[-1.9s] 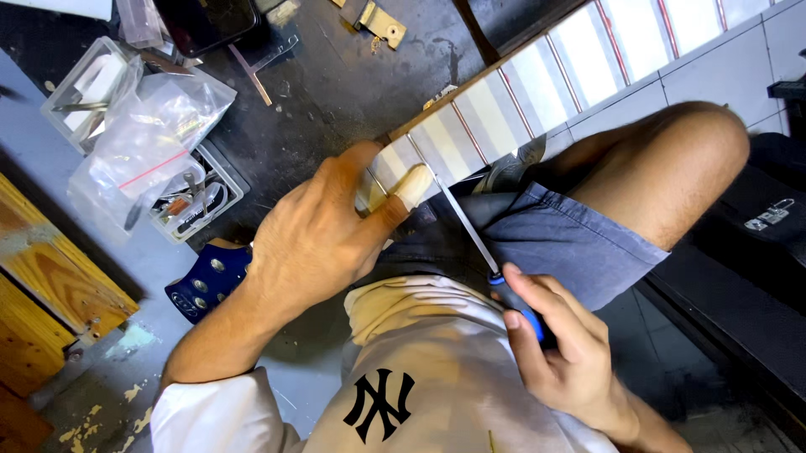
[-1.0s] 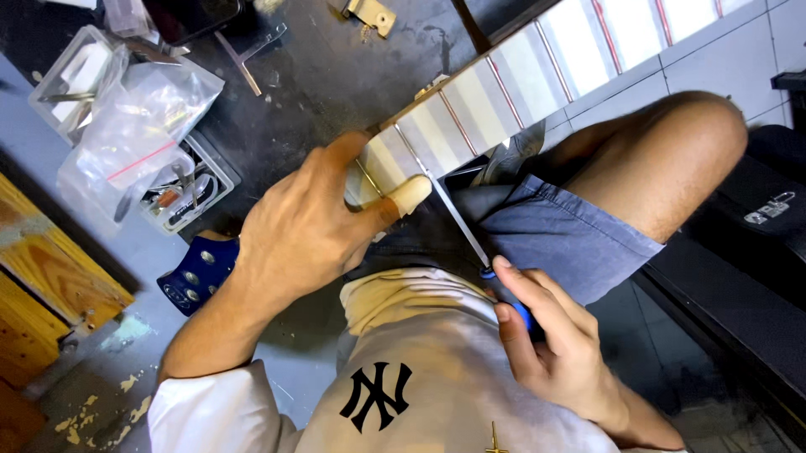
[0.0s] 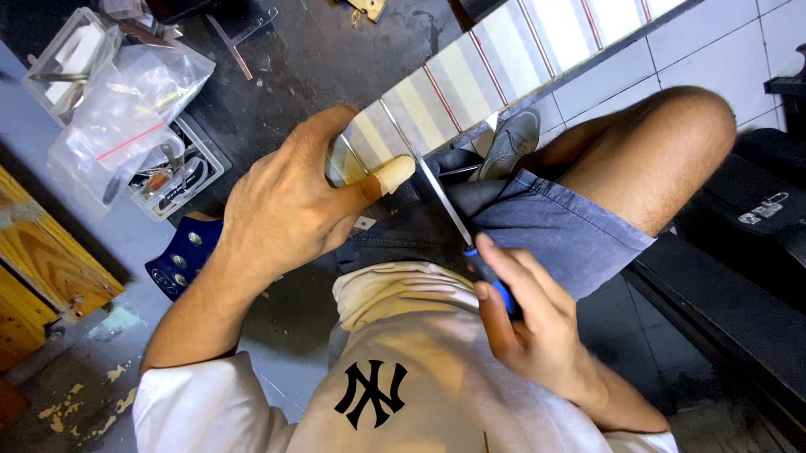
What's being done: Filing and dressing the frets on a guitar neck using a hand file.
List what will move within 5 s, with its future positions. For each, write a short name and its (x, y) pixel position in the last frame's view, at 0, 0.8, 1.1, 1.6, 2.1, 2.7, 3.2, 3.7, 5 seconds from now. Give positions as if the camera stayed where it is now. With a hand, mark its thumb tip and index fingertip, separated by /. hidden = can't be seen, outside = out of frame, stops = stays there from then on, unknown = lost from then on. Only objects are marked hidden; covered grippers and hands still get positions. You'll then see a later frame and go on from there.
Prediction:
hand file with blue and black handle: (465, 239) (452, 181) (464, 237) (448, 216) (424, 169) (427, 154) (467, 244) (461, 226) (461, 233)
left hand: (374, 187)/(378, 173) (373, 187)/(376, 170) (374, 185)/(372, 175) (375, 184)/(376, 172) (376, 184)/(375, 165) (372, 181)/(355, 121) (375, 183)/(359, 138) (376, 184)/(371, 153) (374, 181)/(352, 120)
right hand: (485, 284)/(485, 240) (475, 233)/(475, 185) (485, 285)/(483, 242) (466, 266)/(464, 215) (448, 226)/(442, 175) (455, 214)/(450, 153) (487, 290)/(483, 247) (480, 277)/(474, 239) (482, 283)/(475, 238)

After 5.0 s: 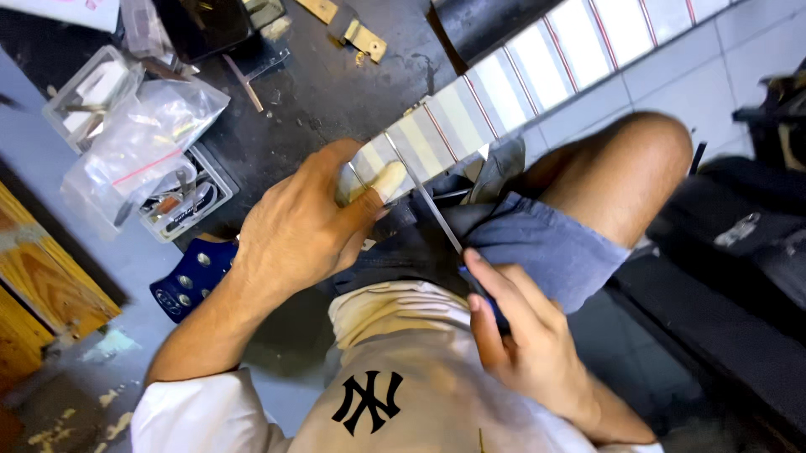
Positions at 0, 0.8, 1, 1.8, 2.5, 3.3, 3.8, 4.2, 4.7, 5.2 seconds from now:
hand file with blue and black handle: (458, 252) (487, 232) (474, 240) (450, 257) (416, 180) (436, 221) (414, 178) (413, 177) (411, 174) (424, 196)
guitar with taped neck and blue headstock: (451, 126) (431, 141) stops
left hand: (377, 205)/(358, 151) (382, 211)/(373, 189) (381, 211)/(396, 187) (373, 211)/(367, 208) (365, 205)/(398, 186) (366, 217)/(384, 200) (377, 211)/(381, 186) (381, 207)/(384, 177) (384, 208)/(380, 182) (386, 211)/(379, 184)
right hand: (479, 298)/(472, 257) (508, 286)/(504, 233) (491, 289)/(492, 237) (469, 307)/(460, 262) (441, 259)/(424, 194) (460, 284)/(437, 243) (441, 258)/(425, 203) (438, 256)/(422, 195) (437, 257)/(424, 192) (452, 274)/(440, 213)

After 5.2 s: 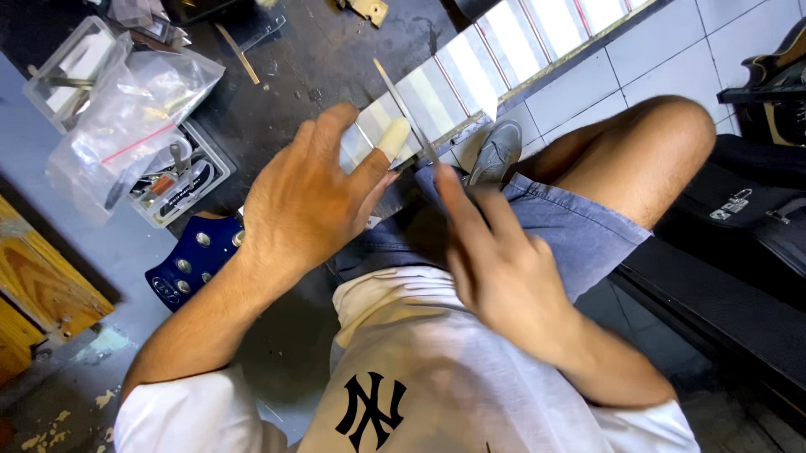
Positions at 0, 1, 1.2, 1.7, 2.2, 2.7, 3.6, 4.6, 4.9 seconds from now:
hand file with blue and black handle: (431, 156) (495, 174) (467, 191) (465, 213) (436, 158) (437, 179) (462, 202) (453, 182) (474, 210)
left hand: (390, 176)/(382, 145) (398, 174)/(381, 128) (396, 168)/(353, 109) (384, 182)/(375, 136) (396, 153)/(352, 116) (378, 180)/(373, 162) (392, 150)/(352, 118) (386, 157)/(353, 122) (387, 165)/(350, 118)
right hand: (462, 239)/(449, 171) (508, 230)/(515, 181) (487, 248)/(488, 204) (491, 257)/(487, 216) (465, 216)/(457, 173) (469, 237)/(460, 195) (491, 251)/(487, 208) (481, 228)/(470, 190) (504, 249)/(498, 212)

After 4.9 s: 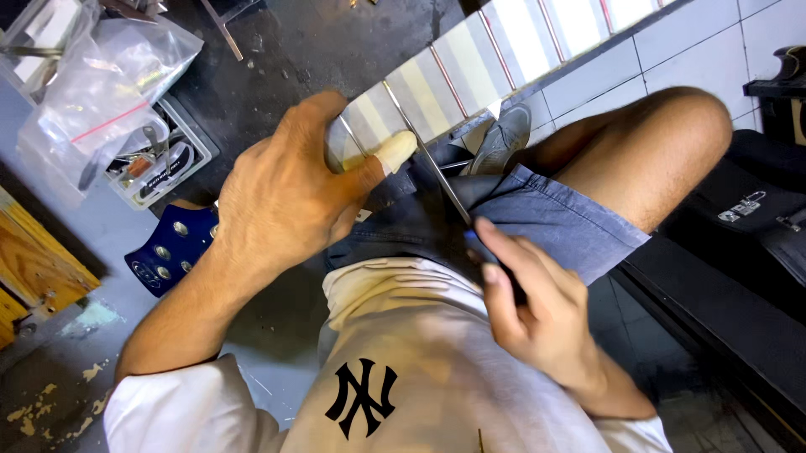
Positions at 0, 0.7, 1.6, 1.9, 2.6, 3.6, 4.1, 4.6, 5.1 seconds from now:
hand file with blue and black handle: (463, 221) (442, 165) (460, 221) (433, 171) (460, 224) (464, 235) (450, 202) (427, 157) (429, 159)
left hand: (375, 166)/(339, 110) (376, 172)/(343, 109) (363, 168)/(368, 155) (366, 168)/(371, 148) (368, 182)/(369, 144) (366, 184)/(376, 165) (371, 181)/(367, 164) (368, 173)/(367, 166) (369, 175)/(376, 154)
right hand: (492, 265)/(488, 226) (483, 228)/(474, 173) (489, 271)/(481, 228) (465, 233)/(454, 180) (486, 273)/(484, 224) (489, 280)/(485, 242) (475, 256)/(468, 207) (455, 219)/(447, 165) (460, 226)/(451, 168)

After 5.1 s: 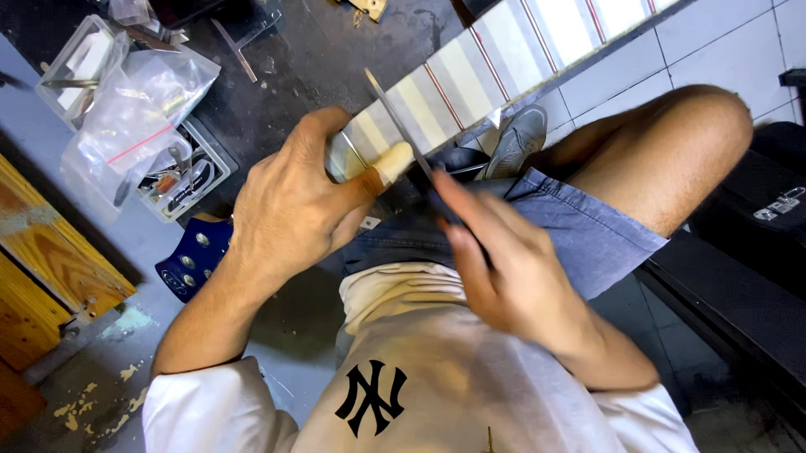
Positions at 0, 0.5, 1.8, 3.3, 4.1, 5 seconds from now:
hand file with blue and black handle: (424, 169) (415, 158) (472, 242) (467, 200) (469, 239) (473, 244)
left hand: (371, 185)/(377, 164) (375, 181)/(372, 166) (376, 191)/(370, 180) (375, 174)/(351, 130) (387, 191)/(359, 137) (379, 175)/(350, 122)
right hand: (457, 232)/(445, 177) (448, 227)/(434, 167) (498, 286)/(490, 238) (488, 247)/(483, 190) (484, 289)/(486, 238) (488, 294)/(490, 242)

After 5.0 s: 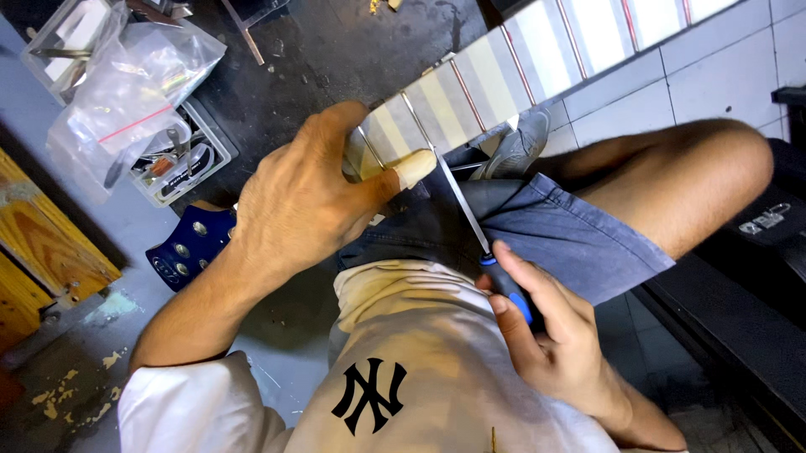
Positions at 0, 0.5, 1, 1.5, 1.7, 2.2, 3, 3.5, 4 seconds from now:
hand file with blue and black handle: (484, 249) (476, 145) (548, 208) (527, 223) (531, 223) (519, 254) (496, 226) (462, 227) (438, 165)
guitar with taped neck and blue headstock: (466, 98) (453, 99) (432, 113) stops
left hand: (393, 174)/(363, 117) (400, 181)/(376, 169) (475, 230)/(487, 220) (512, 248)/(507, 249) (509, 255)/(505, 247) (508, 244)/(479, 241) (499, 249)/(494, 246) (428, 236)/(386, 236) (375, 181)/(398, 164)
right hand: (496, 301)/(502, 249) (483, 205)/(495, 139) (542, 263)/(571, 209) (525, 283)/(551, 224) (528, 285)/(554, 227) (519, 314)/(542, 258) (500, 287)/(516, 232) (480, 281)/(473, 240) (457, 248)/(448, 184)

